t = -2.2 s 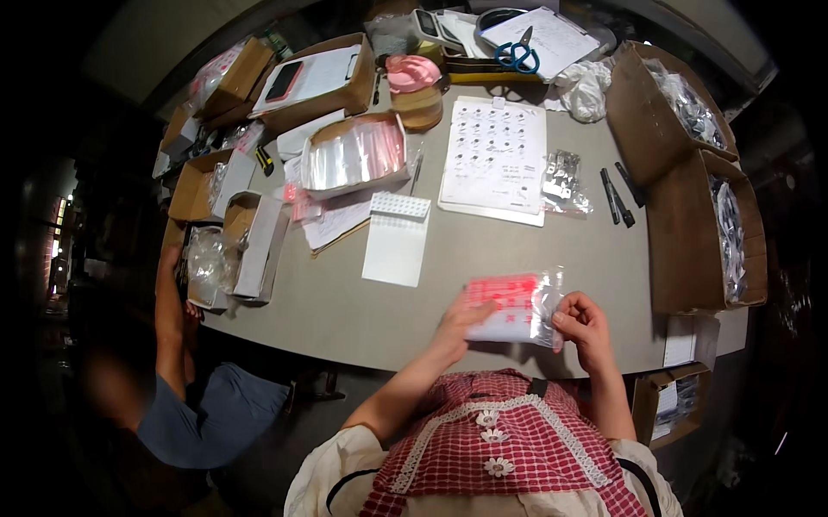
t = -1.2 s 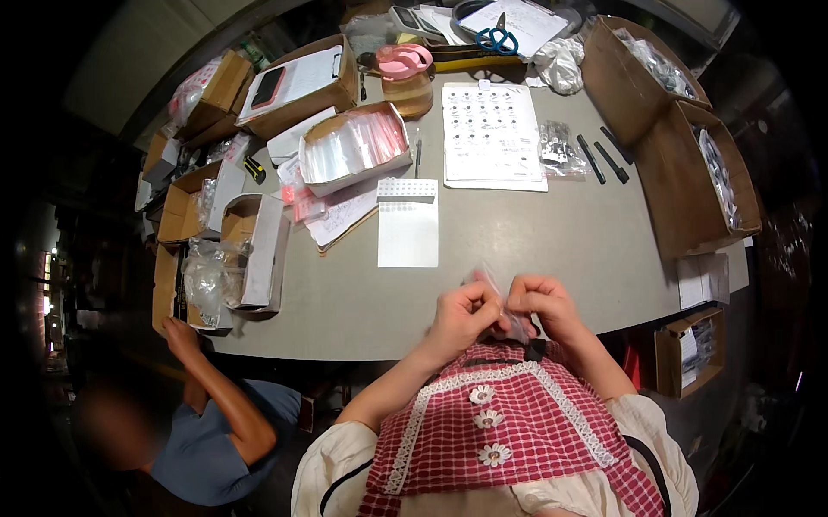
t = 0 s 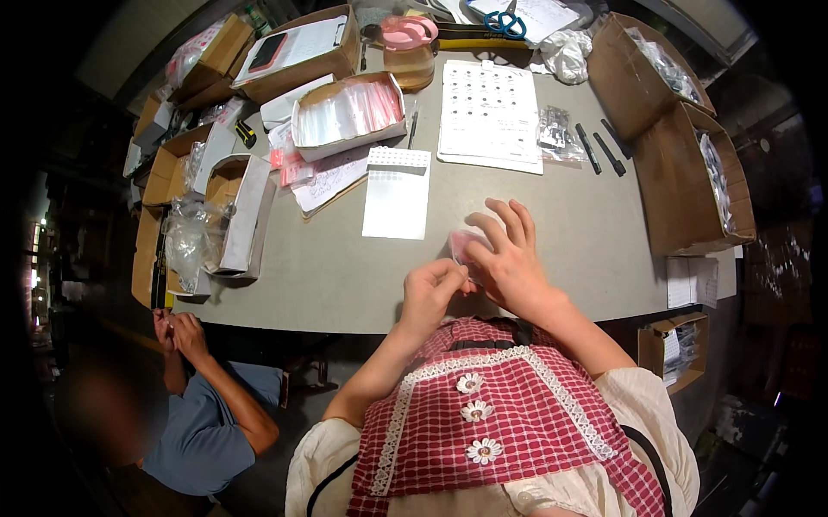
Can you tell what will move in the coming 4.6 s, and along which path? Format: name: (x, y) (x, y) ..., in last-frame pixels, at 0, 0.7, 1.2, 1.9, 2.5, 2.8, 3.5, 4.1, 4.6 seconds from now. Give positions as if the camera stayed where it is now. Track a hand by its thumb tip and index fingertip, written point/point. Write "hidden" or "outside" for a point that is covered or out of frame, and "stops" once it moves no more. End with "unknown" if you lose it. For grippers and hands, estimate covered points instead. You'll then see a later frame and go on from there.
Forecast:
clear plastic packet with red print: (466, 252) (487, 248) (496, 265) (520, 260) (588, 146) (605, 148) stops
stack of clear red-striped zip bags: hidden hidden (518, 238) (570, 243) (665, 237) (602, 225) (497, 224) (381, 307) (423, 193)
left hand: (462, 269)/(468, 286) (440, 257)/(441, 239) (459, 253)/(464, 244) (521, 259)/(522, 238) (576, 150)/(558, 130) (589, 223)/(587, 201) (439, 221)/(457, 211) (384, 213)/(432, 196) (359, 212)/(405, 194)
right hand: (474, 267)/(476, 253) (515, 259)/(508, 248) (539, 237)/(538, 224) (601, 244)/(599, 223) (697, 234)/(693, 223) (621, 238)/(622, 214) (519, 241)/(511, 205) (391, 319)/(378, 317) (443, 220)/(421, 187)

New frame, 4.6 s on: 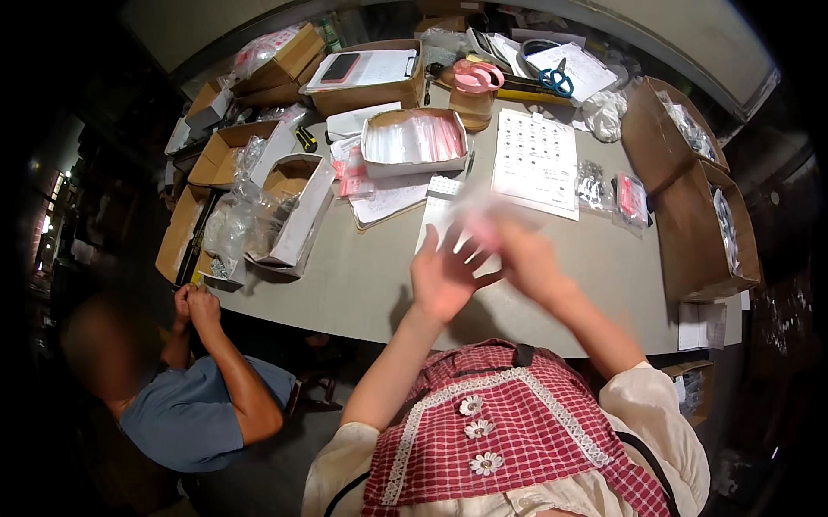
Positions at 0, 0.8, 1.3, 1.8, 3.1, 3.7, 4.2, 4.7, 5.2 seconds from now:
stack of clear red-striped zip bags: (485, 220) (598, 252) (453, 321) (432, 266) (450, 250) stops
white sheet of small stickers: (439, 211) (458, 220) (400, 255) (316, 295) (479, 317) (435, 305) (450, 301) (465, 303) (474, 310)
single clear zip bag: hidden hidden hidden hidden hidden hidden (562, 267) (587, 273) (605, 285)
left hand: (428, 227)/(467, 220) (448, 187)/(429, 180) (366, 227)/(358, 222) (288, 303)/(277, 297) (456, 272)/(458, 275) (399, 269)/(403, 270) (429, 262)/(427, 264) (449, 262)/(449, 266) (459, 270)/(463, 276)
right hand: (500, 247)/(487, 213) (615, 244)/(609, 229) (488, 306)/(465, 300) (419, 213)/(410, 190) (479, 284)/(478, 273) (531, 263)/(540, 260) (542, 260)/(542, 255) (557, 265)/(558, 255) (610, 266)/(617, 262)

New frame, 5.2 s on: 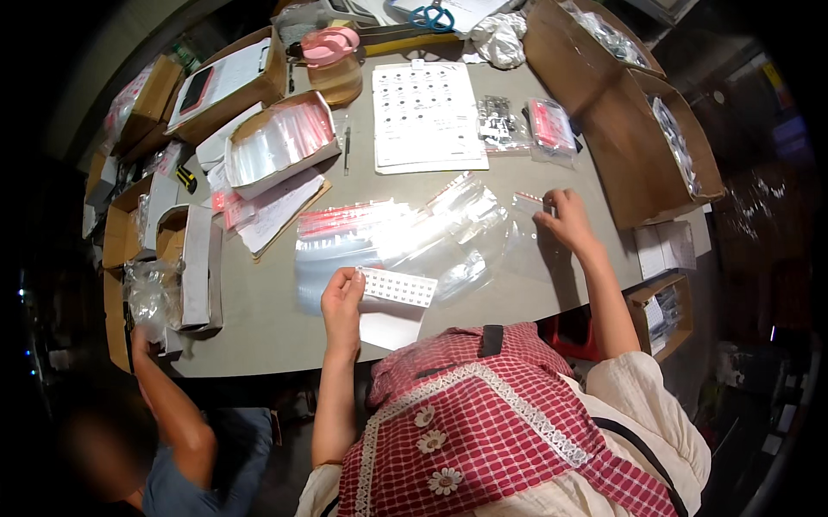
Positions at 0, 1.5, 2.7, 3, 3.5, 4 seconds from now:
white sheet of small stickers: (392, 306) (415, 292) (403, 299) stops
single clear zip bag: (537, 235) (326, 124) (265, 144) (265, 144) hidden hidden
single clear zip bag: (468, 220) (468, 220) hidden hidden (452, 244) (455, 236)
left hand: (359, 273)/(366, 277) (399, 252)/(399, 260) (390, 245)/(395, 254) (384, 246)/(389, 254) (387, 249)/(389, 256) (391, 251)/(395, 255)
right hand: (539, 208)/(547, 201) (367, 102)/(360, 105) (399, 240)/(404, 233) (392, 242)/(395, 234) (454, 254)/(456, 244) (460, 197)/(451, 190)

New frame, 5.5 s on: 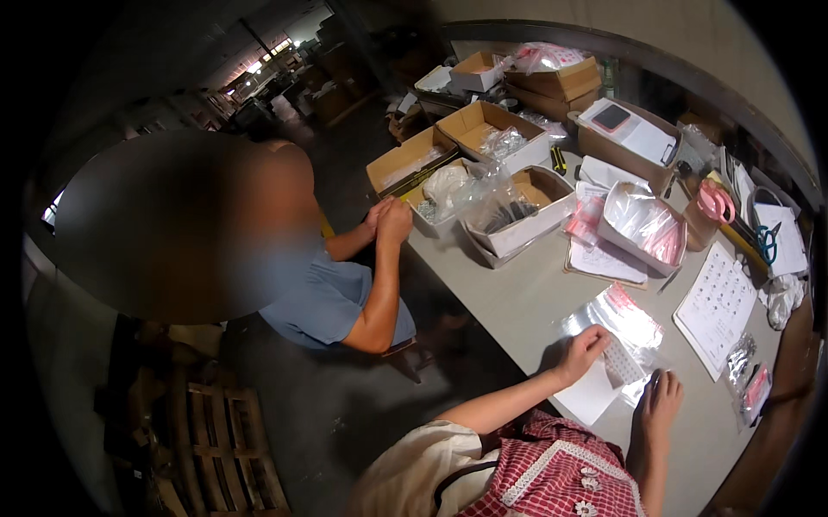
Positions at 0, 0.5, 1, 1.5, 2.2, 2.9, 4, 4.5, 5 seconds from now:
white sheet of small stickers: (599, 384) (595, 389) (607, 392) (607, 395) (608, 399) (597, 394) (591, 408) (592, 406) (588, 392)
single clear zip bag: hidden (678, 386) (678, 386) (678, 386) (678, 386) hidden (660, 372) (673, 369) (657, 249)
left hand: (607, 340)/(606, 343) (590, 346)/(590, 341) (615, 365)/(616, 357) (616, 365)/(619, 361) (618, 365)/(614, 360) (604, 358)/(601, 355) (613, 392)/(611, 388) (614, 393)/(613, 388) (607, 374)/(606, 368)
right hand: (652, 389)/(664, 368) (631, 376)/(638, 356) (633, 381)/(642, 363) (633, 382)/(636, 377) (633, 381)/(638, 375) (640, 384)/(641, 378) (658, 359)/(665, 354) (666, 353)/(670, 338) (669, 240)/(674, 236)

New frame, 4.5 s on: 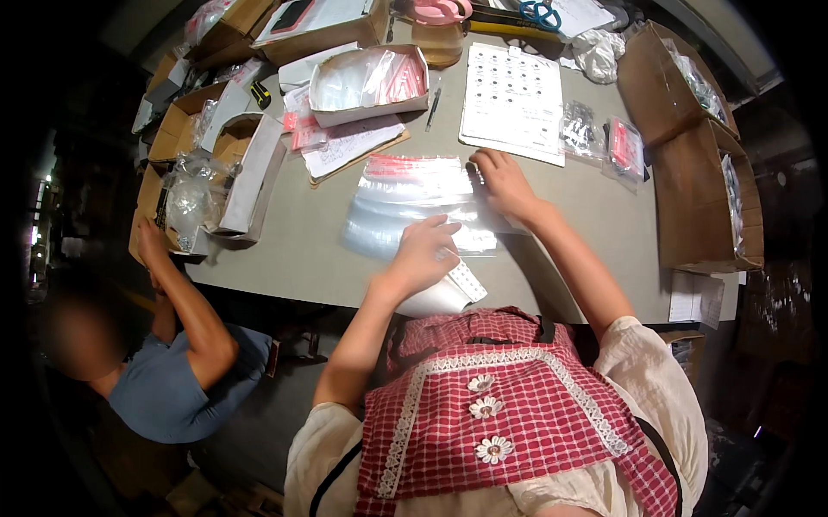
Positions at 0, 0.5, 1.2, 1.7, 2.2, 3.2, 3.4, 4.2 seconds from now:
white sheet of small stickers: (442, 288) (427, 279) (407, 261) (408, 277) (407, 287) (423, 285) (422, 281) (422, 293)
single clear zip bag: (498, 196) (389, 100) (366, 79) (366, 79) hidden hidden hidden hidden
single clear zip bag: hidden hidden hidden hidden (441, 207) (597, 227) stops
single clear zip bag: hidden hidden hidden hidden hidden (474, 201) (488, 201) (549, 202)
left hand: (454, 260)/(450, 256) (432, 249)/(427, 244) (410, 214)/(405, 212) (404, 229)/(404, 228) (396, 239)/(391, 238) (416, 243)/(413, 240) (413, 242)/(411, 237) (409, 245)/(407, 244)
right hand: (485, 183)/(478, 167) (406, 81)/(410, 73) (425, 218)/(428, 204) (428, 240)/(420, 227) (454, 204)/(456, 201) (490, 199)/(492, 191) (508, 194)/(515, 188) (456, 250)/(453, 242)

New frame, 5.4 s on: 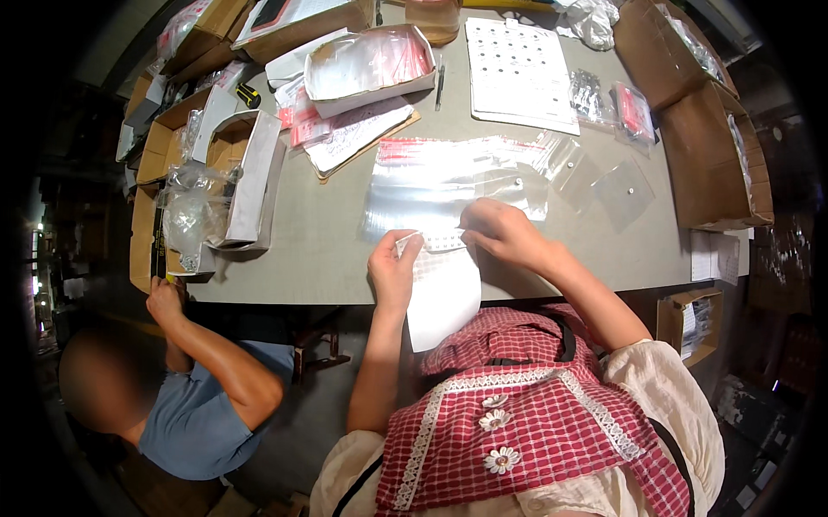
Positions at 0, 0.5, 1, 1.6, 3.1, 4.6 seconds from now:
single clear zip bag: (520, 180) (520, 180) (536, 179) stops
left hand: (416, 239)/(413, 237) (411, 238)/(411, 235) (416, 238)/(415, 235) (434, 239)/(435, 238) (438, 243)/(439, 242) (440, 243)/(440, 243)
right hand: (469, 238)/(466, 225) (471, 222)/(470, 216) (502, 216)/(497, 205) (491, 224)/(488, 216) (491, 239)/(488, 236) (494, 262)/(489, 249)

